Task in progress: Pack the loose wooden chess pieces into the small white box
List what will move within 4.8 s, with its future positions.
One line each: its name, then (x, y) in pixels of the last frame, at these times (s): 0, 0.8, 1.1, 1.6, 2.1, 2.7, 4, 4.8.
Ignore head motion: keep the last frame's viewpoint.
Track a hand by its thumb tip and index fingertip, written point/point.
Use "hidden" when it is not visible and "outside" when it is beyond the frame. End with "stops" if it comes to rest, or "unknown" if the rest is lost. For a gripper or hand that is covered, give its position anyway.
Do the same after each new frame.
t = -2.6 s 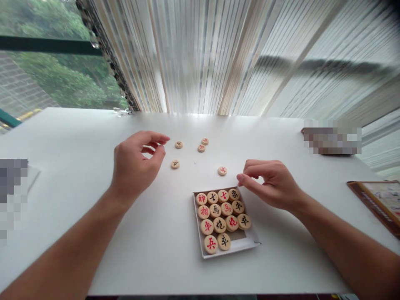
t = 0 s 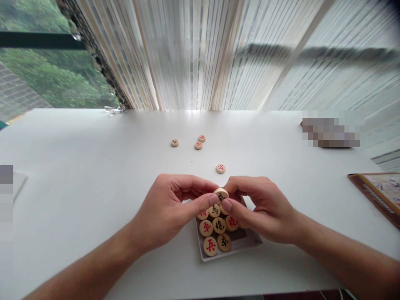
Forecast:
round wooden chess piece with black character: (221, 196) (223, 197) (222, 193) (224, 200) (223, 206) (224, 204) (220, 192) (221, 193)
left hand: (222, 199)/(226, 191) (221, 197)/(228, 192) (224, 199)/(227, 183) (223, 214)/(231, 193) (229, 221)/(235, 201) (225, 217)/(235, 196) (219, 202)/(221, 190) (223, 200)/(226, 194)
right hand: (220, 204)/(226, 211) (219, 206)/(221, 200) (222, 202)/(220, 187) (219, 228)/(221, 197) (220, 225)/(230, 211) (225, 233)/(225, 206) (225, 199)/(222, 192) (217, 203)/(217, 199)

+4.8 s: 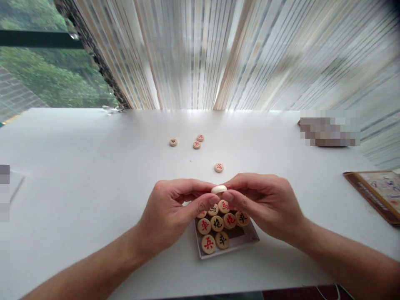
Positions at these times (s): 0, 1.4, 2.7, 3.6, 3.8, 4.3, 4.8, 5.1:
round wooden chess piece with black character: (219, 191) (221, 203) (221, 198) (220, 195) (222, 201) (224, 200) (223, 206) (221, 223)
left hand: (221, 198)/(223, 192) (225, 216)/(228, 196) (221, 207)/(222, 194) (218, 199)/(222, 195) (218, 206)/(222, 201) (221, 210)/(220, 194) (221, 210)/(215, 192) (209, 186)/(208, 185)
right hand: (215, 200)/(215, 197) (221, 226)/(225, 205) (219, 223)/(224, 206) (223, 191)/(220, 203) (220, 204)/(221, 203) (223, 209)/(221, 198) (222, 209)/(219, 207) (227, 229)/(223, 227)

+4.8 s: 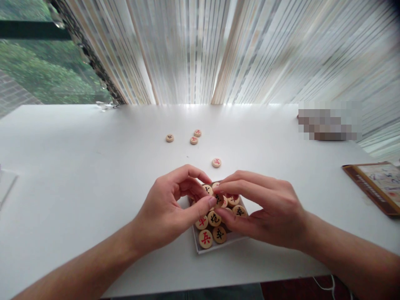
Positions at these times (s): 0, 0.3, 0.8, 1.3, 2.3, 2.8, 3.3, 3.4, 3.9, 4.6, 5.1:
round wooden chess piece with black character: (219, 201) (217, 218) (221, 233) (220, 234) stops
left hand: (217, 205)/(212, 187) (205, 181)/(204, 180) (206, 183)/(205, 181) (206, 185)/(206, 183) (199, 182)/(202, 181) (5, 186)/(5, 175) outside outside (154, 152)/(161, 138) (157, 145)/(160, 141) (174, 153)/(176, 149)
right hand: (218, 205)/(215, 202) (223, 224)/(219, 222) (228, 239)/(228, 240) (224, 239)/(227, 245) (224, 175)/(230, 184) unknown

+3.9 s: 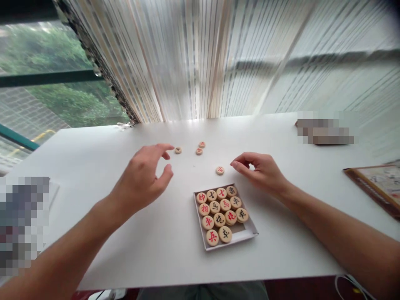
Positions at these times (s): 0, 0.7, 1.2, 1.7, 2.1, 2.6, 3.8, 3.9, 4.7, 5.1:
round wooden chess piece with red character: (202, 145) (202, 145) (202, 145) (202, 145) (202, 145) (202, 143) (226, 181) (225, 181) (227, 185) (224, 183)
left hand: (168, 163)/(173, 151) (169, 157)/(171, 153) (183, 163)/(185, 160) (193, 162)/(192, 153) (193, 141)/(198, 139) (203, 145)/(204, 144) (230, 186)/(230, 180) (229, 187)/(230, 181) (225, 189)/(229, 184) (228, 188)/(231, 178)
right hand: (234, 164)/(233, 169) (232, 163)/(231, 168) (231, 165)/(229, 169) (231, 166)/(229, 170) (231, 167)/(229, 170) (231, 167)/(229, 170) (226, 182)/(232, 193) (228, 181)/(232, 194) (221, 194)/(222, 187) (223, 190)/(221, 185)

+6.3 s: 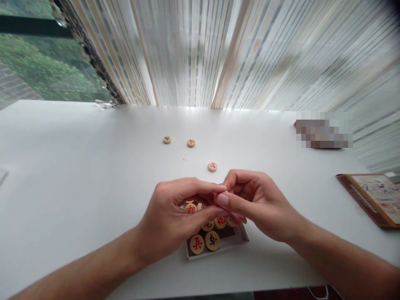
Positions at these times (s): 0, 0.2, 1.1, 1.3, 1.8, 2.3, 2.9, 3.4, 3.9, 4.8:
round wooden chess piece with red character: (219, 198) (218, 198) (219, 189) (218, 185) (217, 184) (218, 190) (224, 198) (220, 195) (222, 199) (230, 174)
left hand: (226, 210)/(231, 195) (226, 210)/(231, 195) (218, 196)/(224, 181) (216, 193)/(216, 176) (219, 196)/(221, 178) (220, 204)/(224, 180) (221, 207)/(228, 195) (224, 210)/(227, 189) (220, 210)/(225, 194) (229, 247)/(219, 165)
right hand: (214, 216)/(226, 202) (214, 213)/(224, 202) (215, 204)/(218, 190) (218, 194)/(217, 180) (218, 198)/(214, 180) (214, 196)/(220, 205) (209, 212)/(223, 209) (222, 192)/(222, 205) (211, 212)/(223, 210) (222, 182)/(227, 181)

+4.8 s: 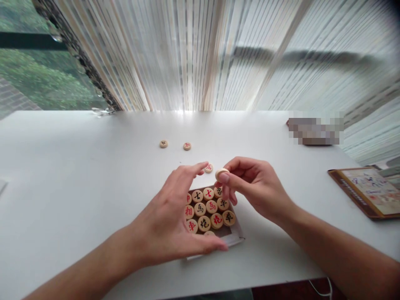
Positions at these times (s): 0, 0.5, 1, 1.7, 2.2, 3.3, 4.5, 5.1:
round wooden chess piece with red character: (222, 175) (225, 161) (221, 167) (211, 198) (214, 200) (215, 222) stops
small white box of chess pieces: (211, 219) (211, 219) (205, 206) stops
left hand: (224, 245)/(212, 167) (200, 250)/(210, 180) (196, 232)/(205, 172) (207, 201)/(210, 212) (195, 187)/(201, 190) (197, 188)/(203, 190) (195, 186)/(201, 188) (195, 186)/(201, 187)
right hand: (214, 183)/(221, 182) (222, 162)/(223, 162) (223, 166)/(221, 167) (215, 208)/(209, 196) (216, 207)/(214, 203) (223, 221)/(225, 233) (217, 222)/(217, 238) (220, 223)/(215, 235)

